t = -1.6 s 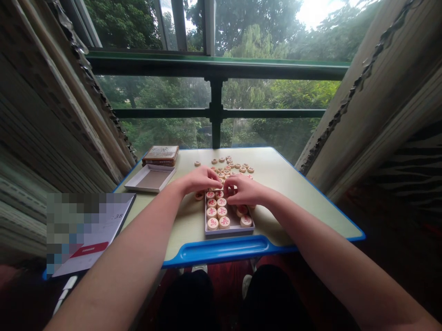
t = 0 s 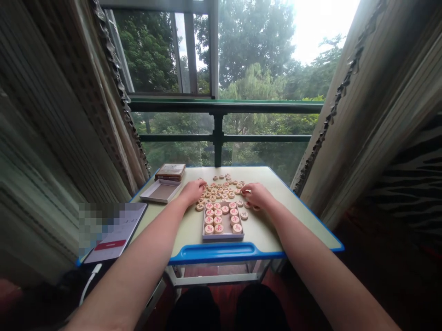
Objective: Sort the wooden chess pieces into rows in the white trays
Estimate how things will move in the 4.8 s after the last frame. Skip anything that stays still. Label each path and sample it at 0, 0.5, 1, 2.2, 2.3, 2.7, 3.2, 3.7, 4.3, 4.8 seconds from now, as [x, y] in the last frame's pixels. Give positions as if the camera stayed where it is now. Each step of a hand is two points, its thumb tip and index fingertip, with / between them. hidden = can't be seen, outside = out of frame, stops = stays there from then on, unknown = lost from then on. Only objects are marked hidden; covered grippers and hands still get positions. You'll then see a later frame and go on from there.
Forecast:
round wooden chess piece with red character: hidden hidden hidden hidden hidden hidden [225, 188] [228, 201] [226, 213] [227, 216]
left hand: [203, 187]/[208, 185] [203, 190]/[210, 186] [206, 188]/[213, 186] [198, 190]/[204, 187] [198, 189]/[205, 187] [206, 190]/[207, 189] [226, 186]/[224, 184] [220, 180]/[217, 182] stops
right hand: [246, 191]/[240, 190] [245, 194]/[244, 192] [227, 208]/[225, 203] [237, 191]/[233, 189] [239, 190]/[235, 189] [238, 190]/[235, 191] [225, 195]/[223, 186] [227, 204]/[226, 201] [228, 215]/[224, 211] [227, 215]/[224, 211]

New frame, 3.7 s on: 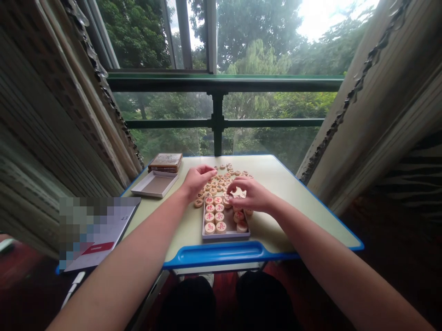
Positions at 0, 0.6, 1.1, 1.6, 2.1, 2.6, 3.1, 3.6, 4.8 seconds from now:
round wooden chess piece with red character: [230, 194] [228, 206] [229, 210] [229, 212] [228, 211] [228, 210] [228, 210] [228, 210] hidden
round wooden chess piece with red character: hidden hidden hidden hidden hidden hidden hidden [241, 185] [228, 206]
left hand: [221, 171]/[217, 173] [219, 168]/[215, 169] [221, 170]/[218, 171] [221, 170]/[218, 171] [224, 172]/[221, 172] [225, 183]/[225, 183] [209, 184]/[213, 183] [209, 184]/[214, 184] [216, 176]/[214, 181]
right hand: [229, 198]/[228, 194] [231, 210]/[226, 205] [229, 210]/[226, 206] [228, 213]/[227, 212] [230, 212]/[226, 211] [230, 209]/[225, 210] [238, 184]/[234, 183] [240, 185]/[239, 185] [229, 210]/[227, 203]

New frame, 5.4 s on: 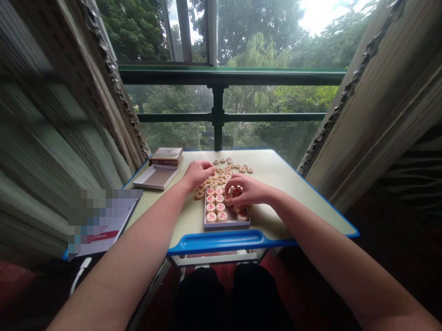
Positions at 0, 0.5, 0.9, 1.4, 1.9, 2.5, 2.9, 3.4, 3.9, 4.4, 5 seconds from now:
round wooden chess piece with red character: hidden hidden hidden hidden [217, 174] [220, 169] [221, 168] [223, 169] [225, 170] [226, 171] [224, 175]
round wooden chess piece with red character: hidden hidden hidden hidden hidden hidden [241, 173] [234, 167] [229, 171] stops
left hand: [217, 170]/[216, 174] [211, 171]/[210, 175] [216, 170]/[217, 168] [220, 170]/[220, 175] [218, 172]/[219, 174] [222, 167]/[221, 163] [225, 168]/[222, 163] [226, 170]/[223, 164] [229, 172]/[227, 166] [230, 173]/[229, 169] [228, 174]/[228, 172]
right hand: [230, 204]/[227, 198] [231, 204]/[229, 198] [230, 184]/[229, 185] [229, 174]/[227, 169] [239, 172]/[236, 174] [242, 173]/[240, 173] [241, 174]/[240, 175] [234, 169]/[234, 165] [230, 174]/[230, 170] [228, 175]/[231, 174] [228, 180]/[226, 176]

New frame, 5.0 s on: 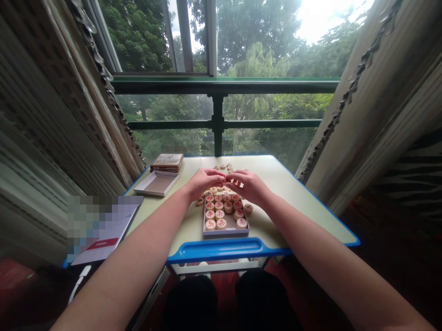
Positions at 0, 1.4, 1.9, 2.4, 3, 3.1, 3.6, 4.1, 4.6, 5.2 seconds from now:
round wooden chess piece with red character: [223, 180] hidden hidden hidden hidden hidden hidden hidden hidden [230, 215]
round wooden chess piece with red character: [228, 178] [229, 179] [228, 179] [228, 178] [230, 188] [232, 189] [229, 210] [229, 212] [229, 209] [242, 179]
left hand: [227, 179]/[227, 177] [228, 178]/[227, 174] [227, 178]/[226, 175] [228, 182]/[228, 176] [229, 189]/[231, 183] [230, 189]/[233, 184] [224, 180]/[226, 176] [224, 178]/[227, 175] [224, 177]/[226, 175] [233, 218]/[233, 218]
right hand: [226, 185]/[224, 181] [228, 184]/[225, 178] [226, 184]/[222, 179] [225, 187]/[222, 179] [227, 194]/[227, 189] [229, 196]/[230, 191] [231, 217]/[228, 208] [232, 219]/[229, 211] [230, 217]/[229, 208] [238, 180]/[244, 183]

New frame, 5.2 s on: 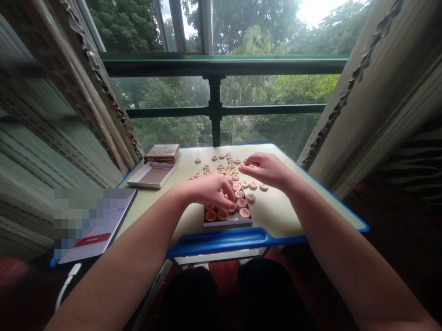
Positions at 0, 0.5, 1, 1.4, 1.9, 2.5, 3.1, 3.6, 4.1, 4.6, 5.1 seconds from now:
round wooden chess piece with red character: [243, 167] [242, 170] [241, 175] [230, 201] [229, 203] stops
round wooden chess piece with red character: hidden hidden hidden hidden hidden hidden [254, 186] [254, 184] [233, 208] [233, 211] [232, 214]
left hand: [235, 208]/[235, 208] [235, 208]/[226, 212] [231, 195]/[227, 198] [225, 186]/[222, 189] [224, 188]/[218, 191] [223, 182]/[218, 185] [217, 170]/[217, 173] [212, 175]/[214, 176] [206, 171]/[212, 171] [196, 170]/[207, 166] [188, 164]/[197, 158]
right hand: [240, 167]/[246, 171] [239, 169]/[244, 170] [239, 184]/[238, 176] [231, 211]/[230, 201] [233, 210]/[226, 200] [235, 210]/[230, 203] [247, 170]/[243, 169] [254, 188]/[250, 184] [239, 211]/[234, 205] [238, 219]/[232, 214] [238, 218]/[233, 222]

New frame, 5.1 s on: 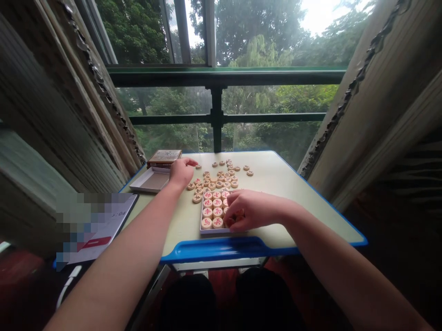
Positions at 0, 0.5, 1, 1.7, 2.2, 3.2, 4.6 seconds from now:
round wooden chess piece with red character: hidden hidden hidden [199, 176] [224, 178] [229, 219] [229, 220]
left hand: [189, 170]/[197, 164] [192, 172]/[200, 166] [196, 176]/[205, 171] [201, 177]/[202, 174] [225, 180]/[226, 175] [223, 177]/[223, 174] [203, 177]/[211, 175]
right hand: [234, 226]/[228, 229] [236, 222]/[230, 230] [237, 222]/[232, 228] [234, 195]/[232, 200] [226, 186]/[223, 180] [236, 227]/[232, 217] [239, 213]/[226, 180]

